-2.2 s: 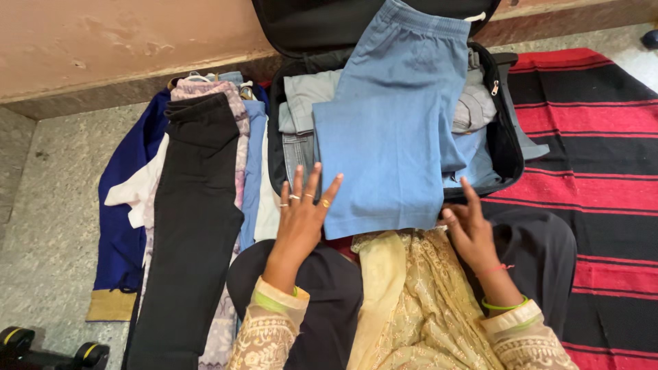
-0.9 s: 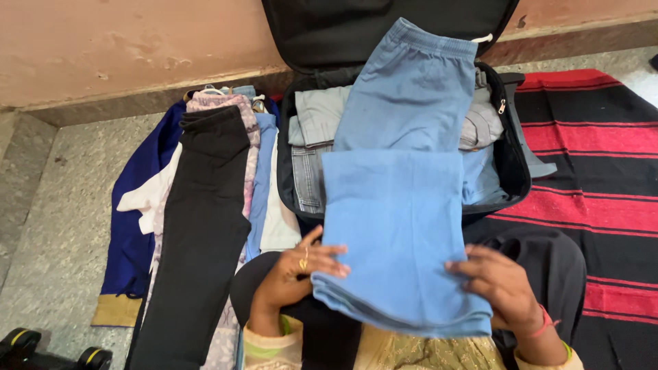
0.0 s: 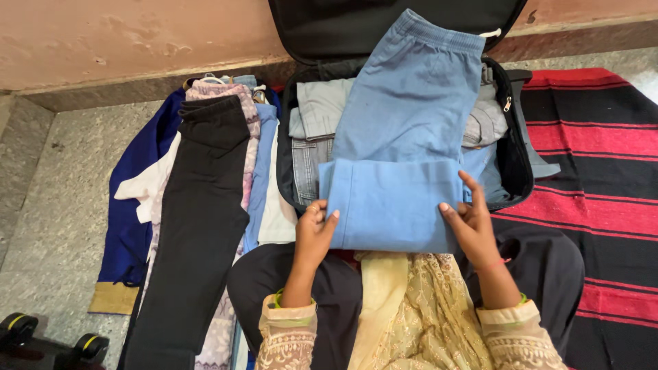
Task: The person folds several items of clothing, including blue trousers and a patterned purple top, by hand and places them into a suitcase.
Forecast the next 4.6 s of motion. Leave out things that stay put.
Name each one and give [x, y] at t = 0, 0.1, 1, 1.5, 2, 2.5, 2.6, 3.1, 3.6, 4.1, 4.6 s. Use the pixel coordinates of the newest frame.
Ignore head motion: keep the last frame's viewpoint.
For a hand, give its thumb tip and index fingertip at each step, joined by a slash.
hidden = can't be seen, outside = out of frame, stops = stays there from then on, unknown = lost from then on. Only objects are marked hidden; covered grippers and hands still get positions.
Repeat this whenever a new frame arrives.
light blue trousers: [403, 142] [403, 137] [403, 138] [404, 140] [407, 138] [408, 152] [409, 159] [417, 205] [411, 171] [411, 141] [411, 137]
left hand: [339, 212]/[333, 201] [340, 217]/[330, 204] [367, 205]/[354, 184] [305, 229]/[304, 187] [320, 201]/[346, 179] [324, 228]/[356, 216] [320, 238]/[356, 228] [302, 273]/[350, 270] [318, 251]/[336, 242] [350, 202]/[351, 185] [345, 180]/[334, 159]
right hand: [441, 208]/[459, 174] [442, 210]/[460, 178] [410, 208]/[412, 187] [464, 228]/[460, 192] [461, 216]/[455, 186] [457, 247]/[453, 220] [469, 264]/[464, 236] [504, 311]/[516, 307] [497, 256]/[489, 245] [460, 229]/[457, 195] [466, 202]/[477, 174]

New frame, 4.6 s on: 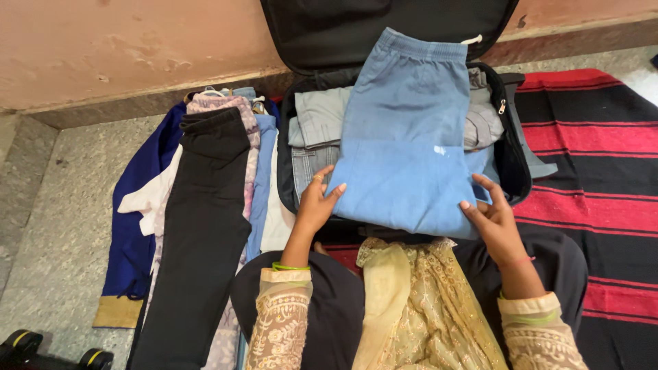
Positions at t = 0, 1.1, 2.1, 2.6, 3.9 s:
light blue trousers: [406, 142] [406, 143] [405, 140] [411, 165] [425, 131]
left hand: [344, 186]/[332, 167] [352, 202]/[341, 179] [332, 214]/[342, 190] [342, 245]/[353, 231] [360, 154]/[350, 121]
right hand: [464, 204]/[473, 175] [481, 217]/[499, 201] [468, 222]/[448, 201] [491, 260]/[466, 239] [491, 158]/[496, 131]

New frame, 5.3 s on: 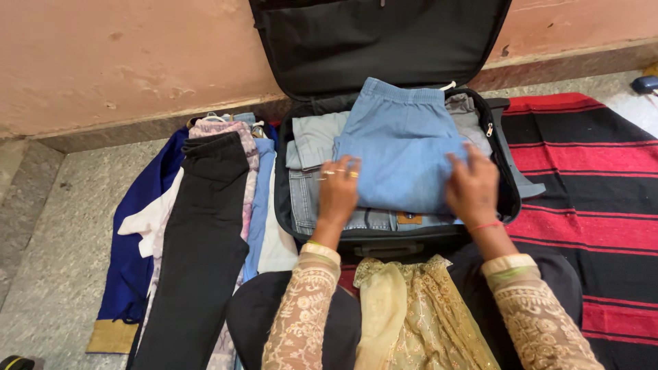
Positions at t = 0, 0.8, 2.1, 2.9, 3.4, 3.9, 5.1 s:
light blue trousers: [401, 152] [401, 154] [397, 155] [391, 180] [392, 179] [392, 174] [408, 159]
left hand: [349, 177]/[357, 157] [369, 172]/[351, 144] [373, 194]/[375, 186] [341, 191]/[366, 184] [346, 194]/[367, 187] [336, 186]/[340, 179] [355, 169]/[335, 155]
right hand: [452, 178]/[450, 154] [410, 173]/[442, 146] [432, 106]/[444, 100] [436, 195]/[421, 177] [370, 193]/[366, 158] [409, 219]/[412, 167] [456, 172]/[479, 144]

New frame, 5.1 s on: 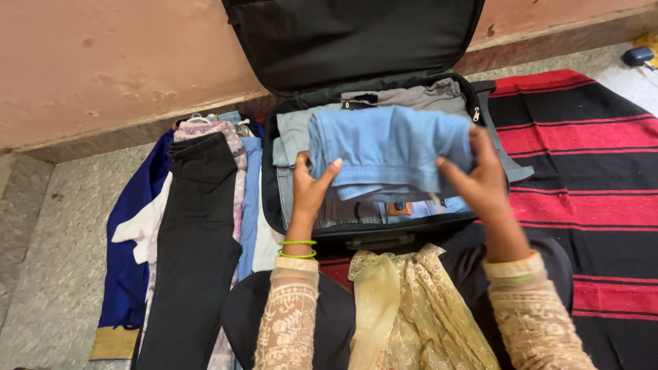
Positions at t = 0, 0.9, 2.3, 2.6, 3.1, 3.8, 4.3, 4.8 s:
light blue trousers: [391, 152] [416, 178] [420, 181] [416, 182] [417, 183] [415, 182] [411, 181] [409, 187]
left hand: [339, 165]/[319, 153] [378, 187]/[366, 171] [391, 215]/[393, 168] [385, 233]/[394, 177] [388, 218]/[376, 165] [361, 209]/[343, 195] [382, 204]/[371, 195] [394, 227]/[389, 159]
right hand: [438, 162]/[459, 132] [459, 163]/[473, 137] [459, 160]/[485, 116] [446, 172]/[475, 131] [477, 176]/[493, 146] [495, 179]/[498, 172] [460, 190]/[469, 183] [419, 207]/[429, 144]

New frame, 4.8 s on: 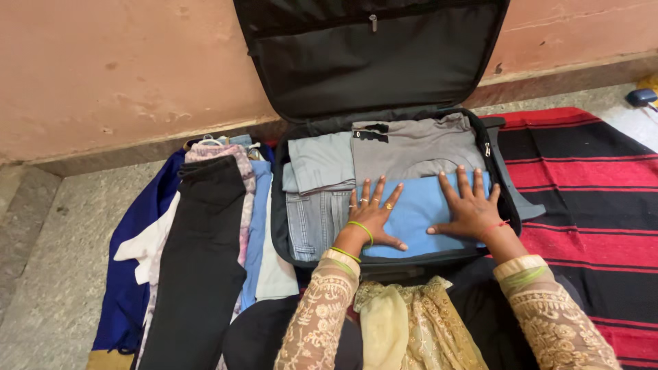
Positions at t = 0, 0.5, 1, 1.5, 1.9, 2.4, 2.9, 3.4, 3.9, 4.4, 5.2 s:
light blue trousers: [422, 214] [426, 210] [436, 204] stops
black trousers: [200, 267] [200, 267] [200, 267] [188, 277] [191, 270] [186, 277] [162, 303] [173, 297] [206, 271] [309, 211] [365, 166]
left hand: [403, 253]/[402, 184] [420, 244]/[425, 179] [404, 247]/[396, 187] [252, 186]/[237, 180] [254, 200]/[240, 195] [239, 202]/[236, 198] [205, 202]/[198, 191] [276, 227]/[267, 206] [302, 229]/[306, 217] [245, 221]/[241, 209] [321, 160]/[319, 151]
right hand: [429, 233]/[442, 172] [429, 232]/[439, 170] [420, 235]/[430, 184] [399, 226]/[401, 196] [405, 225]/[406, 195] [397, 226]/[398, 197] [343, 238]/[338, 222] [282, 173]/[262, 183] [321, 112]/[282, 116] [479, 60]/[419, 34] [497, 37]/[494, 38]

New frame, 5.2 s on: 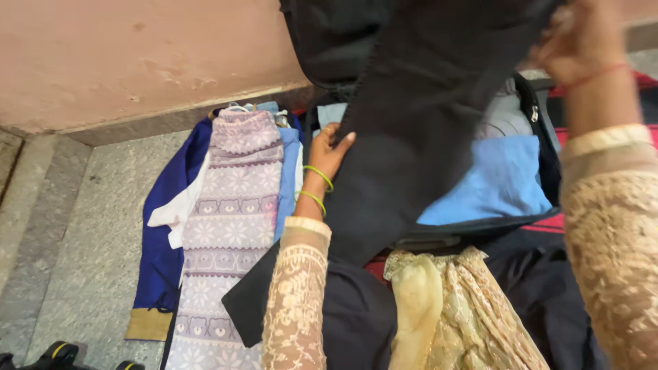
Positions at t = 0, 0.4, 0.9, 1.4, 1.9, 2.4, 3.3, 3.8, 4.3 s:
black trousers: [406, 139] [390, 158] [390, 165] [402, 169] [441, 156] [424, 144] stops
left hand: [355, 134]/[353, 125] [324, 173]/[320, 162] [309, 213]/[306, 221] [330, 237]/[337, 226] [386, 153]/[376, 111] [376, 192]/[366, 175] [402, 236]/[399, 221] [405, 237]/[403, 228] [401, 239]/[390, 219]
right hand: outside [465, 208]/[446, 213] [373, 252]/[368, 249] [426, 211]/[411, 204] [552, 105]/[511, 87] [490, 194]/[489, 189] [463, 240]/[474, 220] [467, 236]/[471, 231] [473, 244]/[463, 232]

